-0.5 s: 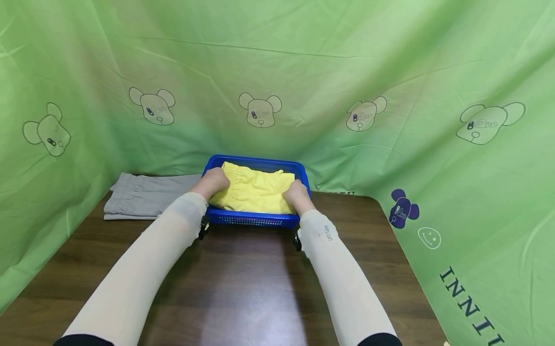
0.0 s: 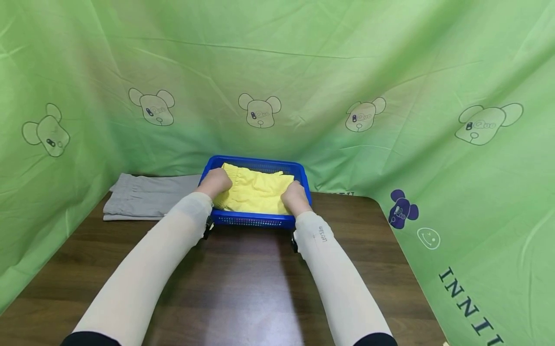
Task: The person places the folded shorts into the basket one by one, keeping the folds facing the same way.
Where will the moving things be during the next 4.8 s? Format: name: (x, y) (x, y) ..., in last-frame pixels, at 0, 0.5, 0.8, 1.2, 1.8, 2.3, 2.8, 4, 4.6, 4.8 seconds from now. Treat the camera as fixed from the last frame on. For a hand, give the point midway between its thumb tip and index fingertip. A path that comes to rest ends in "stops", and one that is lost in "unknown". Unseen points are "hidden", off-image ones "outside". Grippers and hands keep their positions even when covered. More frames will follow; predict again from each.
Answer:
left hand: (228, 185) (229, 186) (230, 186) (228, 180) (226, 170) (225, 171) (224, 170) (231, 183) (231, 196) (229, 200)
right hand: (298, 189) (298, 188) (298, 186) (297, 185) (296, 182) (294, 183) (294, 184) (287, 193) (287, 201) (286, 201)

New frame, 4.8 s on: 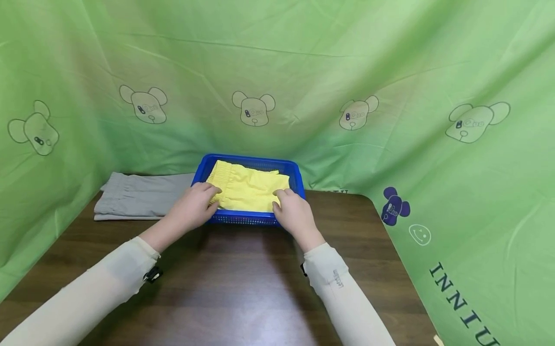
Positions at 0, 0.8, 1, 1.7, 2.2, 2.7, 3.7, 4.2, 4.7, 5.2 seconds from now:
left hand: (223, 198) (209, 210) (205, 215) (186, 214) (172, 206) (161, 197) (150, 189) (150, 199) (149, 205) (148, 213)
right hand: (280, 200) (271, 208) (265, 213) (243, 226) (229, 233) (218, 236) (204, 235) (200, 235) (197, 237) (189, 241)

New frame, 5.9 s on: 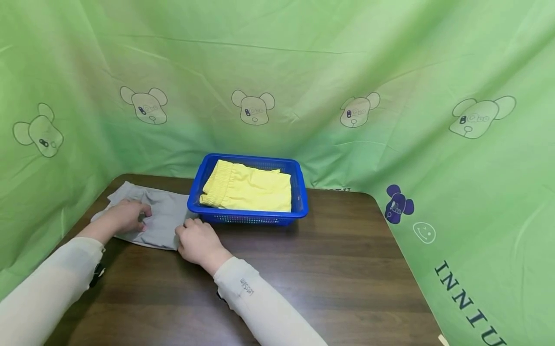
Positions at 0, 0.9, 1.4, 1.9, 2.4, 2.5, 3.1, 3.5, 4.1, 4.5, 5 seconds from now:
folded gray shorts: (150, 217) (151, 229) (153, 233) (156, 238) (160, 243) (161, 244) (173, 248) (178, 250) (189, 251) (197, 252) (208, 252)
left hand: (149, 225) (147, 236) (147, 241) (153, 239) (158, 245) (159, 245) (172, 250) (178, 252) (190, 254) (197, 258) (207, 261)
right hand: (183, 241) (177, 252) (175, 257) (173, 262) (180, 266) (182, 267) (197, 271) (203, 272) (217, 271) (226, 270) (237, 269)

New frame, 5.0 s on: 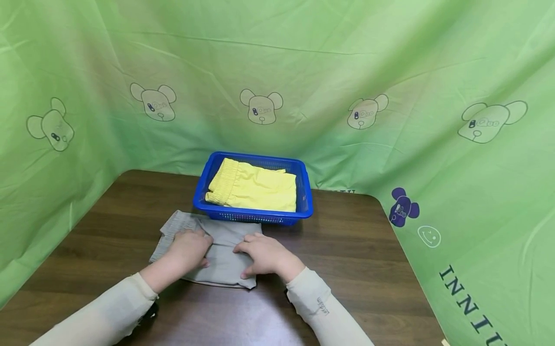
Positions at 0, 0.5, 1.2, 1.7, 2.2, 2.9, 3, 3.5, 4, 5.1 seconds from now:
folded gray shorts: (213, 250) (225, 251) (237, 253) (243, 253) stops
left hand: (212, 258) (223, 259) (233, 261) (242, 261) (238, 253) (220, 244) (219, 243) (210, 237) (206, 236) (213, 247)
right hand: (241, 267) (254, 267) (268, 266) (276, 266) (280, 266) (282, 258) (282, 257) (286, 253) (290, 247) (295, 249)

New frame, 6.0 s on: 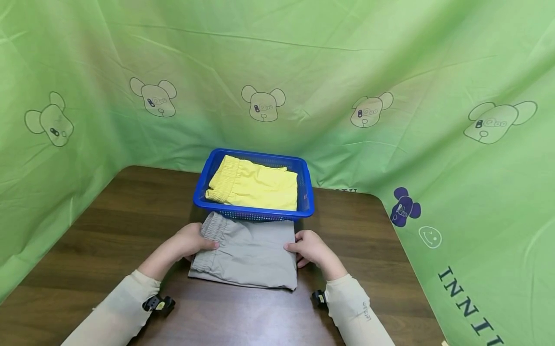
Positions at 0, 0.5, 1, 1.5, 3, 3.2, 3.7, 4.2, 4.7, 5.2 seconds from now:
left hand: (218, 242) (217, 238) (219, 238) (220, 236) (219, 231) (218, 229) (217, 227) (217, 224) (216, 221) (216, 219)
right hand: (293, 249) (292, 249) (292, 249) (291, 247) (293, 245) (294, 244) (295, 242) (298, 239) (300, 235) (303, 234)

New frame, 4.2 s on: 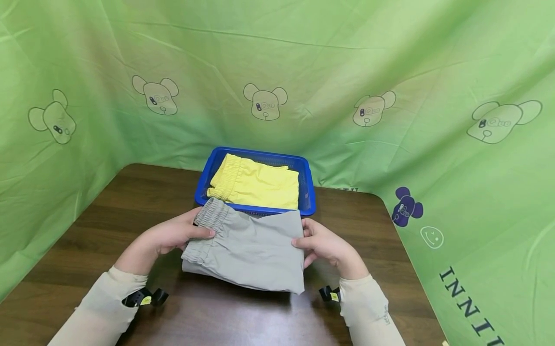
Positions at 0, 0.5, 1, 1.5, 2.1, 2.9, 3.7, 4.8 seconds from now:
folded gray shorts: (247, 247) (248, 245) (249, 242) (248, 237) (249, 224) (252, 202) (258, 182) (257, 166)
left hand: (218, 222) (217, 220) (217, 217) (215, 212) (216, 201) (221, 180) (230, 161) (232, 148)
right hand: (299, 238) (302, 234) (304, 233) (303, 228) (307, 215) (308, 195) (310, 178) (307, 161)

